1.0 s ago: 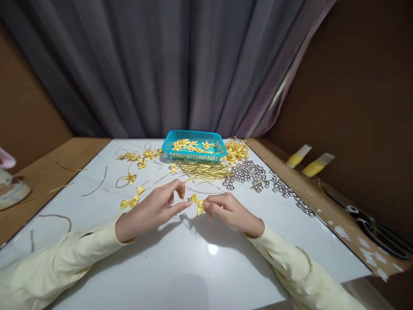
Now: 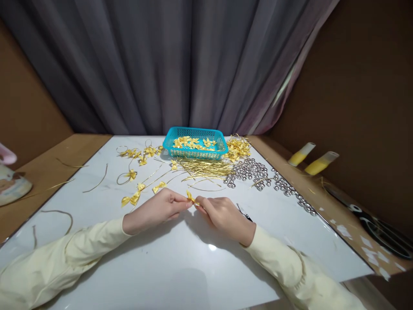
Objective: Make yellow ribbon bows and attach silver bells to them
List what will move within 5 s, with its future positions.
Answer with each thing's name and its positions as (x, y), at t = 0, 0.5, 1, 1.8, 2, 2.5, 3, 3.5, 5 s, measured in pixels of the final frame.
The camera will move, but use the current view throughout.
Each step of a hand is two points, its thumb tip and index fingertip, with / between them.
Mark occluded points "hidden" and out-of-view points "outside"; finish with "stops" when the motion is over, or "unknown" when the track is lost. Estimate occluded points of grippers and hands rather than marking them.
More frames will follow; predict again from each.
yellow ribbon bow with silver bell and gold tie: (192, 200) (192, 205) (195, 212) (194, 210) (194, 207) (197, 212) (196, 210) (194, 212) (198, 217)
left hand: (193, 204)/(179, 217) (192, 209)/(189, 221) (192, 215)/(194, 224) (192, 213)/(193, 221) (191, 213)/(194, 219) (192, 215)/(195, 221) (195, 212)/(195, 221) (197, 217)/(193, 227) (196, 216)/(195, 227)
right hand: (199, 207)/(197, 206) (211, 211)/(202, 214) (208, 212)/(205, 218) (198, 206)/(203, 205) (197, 213)/(205, 219) (206, 213)/(203, 219) (199, 213)/(199, 221) (208, 220)/(200, 224) (201, 214)/(198, 226)

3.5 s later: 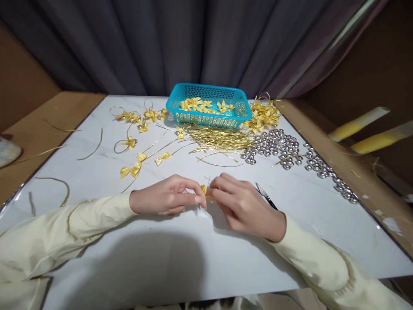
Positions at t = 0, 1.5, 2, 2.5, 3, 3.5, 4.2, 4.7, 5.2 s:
yellow ribbon bow with silver bell and gold tie: (205, 191) (211, 199) (210, 201) (212, 203) (211, 202) (210, 201) (212, 206) (216, 206) (217, 208)
left hand: (209, 200)/(204, 210) (209, 199)/(207, 210) (204, 202)/(203, 210) (202, 202)/(205, 211) (200, 203)/(205, 212) (199, 203)/(205, 211) (198, 221)/(201, 232) (199, 206)/(202, 218) (197, 206)/(205, 215)
right hand: (222, 202)/(212, 205) (215, 197)/(211, 210) (212, 195)/(211, 209) (211, 193)/(208, 210) (208, 195)/(208, 212) (211, 194)/(211, 212) (217, 200)/(211, 214) (223, 189)/(218, 200) (231, 206)/(225, 215)

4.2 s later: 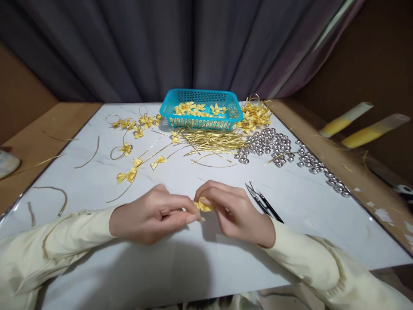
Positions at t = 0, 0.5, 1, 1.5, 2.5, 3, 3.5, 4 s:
yellow ribbon bow with silver bell and gold tie: (203, 207) (205, 207) (206, 208) (205, 211) (209, 215) (209, 220) (205, 231) (208, 230)
left hand: (189, 222)/(193, 233) (187, 207)/(192, 218) (187, 208)/(196, 215) (192, 207)/(199, 215) (196, 230)/(212, 212) (195, 212)/(193, 231) (196, 232)/(196, 243) (185, 236)/(201, 251)
right hand: (208, 201)/(201, 214) (211, 190)/(208, 200) (217, 205)/(213, 214) (222, 209)/(217, 222) (221, 225)/(219, 234) (224, 230)/(216, 235) unknown

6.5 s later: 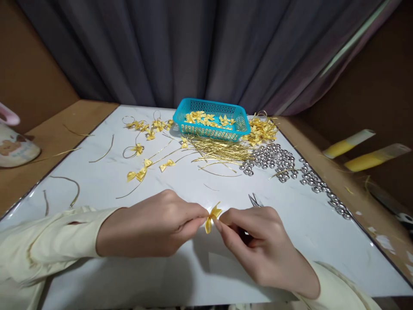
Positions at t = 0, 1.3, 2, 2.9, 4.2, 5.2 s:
yellow ribbon bow with silver bell and gold tie: (212, 217) (213, 210) (212, 208) (209, 201) (215, 216) (217, 218)
left hand: (197, 219)/(203, 230) (205, 216)/(208, 231) (208, 219)/(214, 236) (214, 210)/(207, 226) (214, 220)/(191, 238) (211, 221)/(202, 242)
right hand: (223, 223)/(224, 246) (225, 221)/(220, 239) (223, 226)/(219, 244) (227, 207)/(216, 212) (229, 219)/(217, 229) (234, 221)/(223, 229)

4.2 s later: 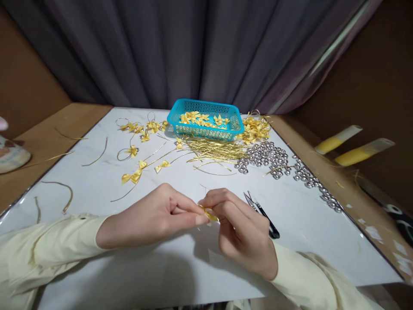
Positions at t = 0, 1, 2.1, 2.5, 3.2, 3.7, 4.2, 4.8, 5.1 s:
yellow ribbon bow with silver bell and gold tie: (209, 214) (211, 216) (211, 219) (208, 221) (211, 222) (211, 215) (207, 201) (206, 211) (207, 212)
left hand: (207, 218)/(186, 237) (205, 219)/(197, 240) (203, 228)/(202, 238) (205, 226)/(197, 242) (197, 224)/(198, 238) (200, 216)/(200, 230) (196, 210)/(201, 219) (194, 220)/(186, 242) (192, 222)/(183, 245)
right hand: (223, 216)/(210, 227) (227, 218)/(217, 227) (216, 212)/(209, 216) (225, 213)/(209, 219) (225, 217)/(221, 237) (223, 211)/(217, 225) (214, 211)/(210, 216) (226, 219)/(207, 224) (224, 223)/(204, 224)

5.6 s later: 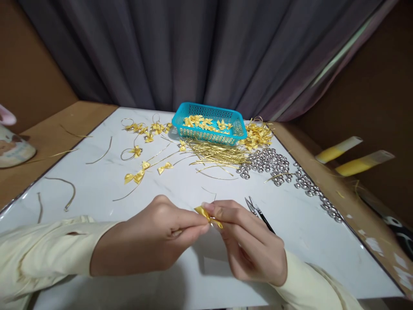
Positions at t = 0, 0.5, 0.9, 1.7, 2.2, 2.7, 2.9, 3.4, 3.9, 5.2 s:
yellow ribbon bow with silver bell and gold tie: (208, 217) (210, 219) (208, 211) (206, 218) (213, 213) (216, 217) (218, 218) (217, 222) (218, 225) (213, 229)
left hand: (196, 223)/(183, 248) (200, 224)/(180, 248) (198, 220)/(188, 240) (198, 228)/(197, 247) (205, 225)/(204, 232) (201, 222)/(206, 224) (203, 224)/(201, 233) (204, 231)/(201, 243) (209, 230)/(207, 249) (215, 237)/(204, 251)
right hand: (224, 229)/(207, 230) (226, 231)/(207, 229) (225, 223)/(208, 224) (223, 230)/(211, 241) (229, 226)/(214, 223) (239, 233)/(235, 208) (230, 234)/(227, 228) (229, 225)/(249, 250) (237, 235)/(238, 257) (216, 223)/(230, 250)

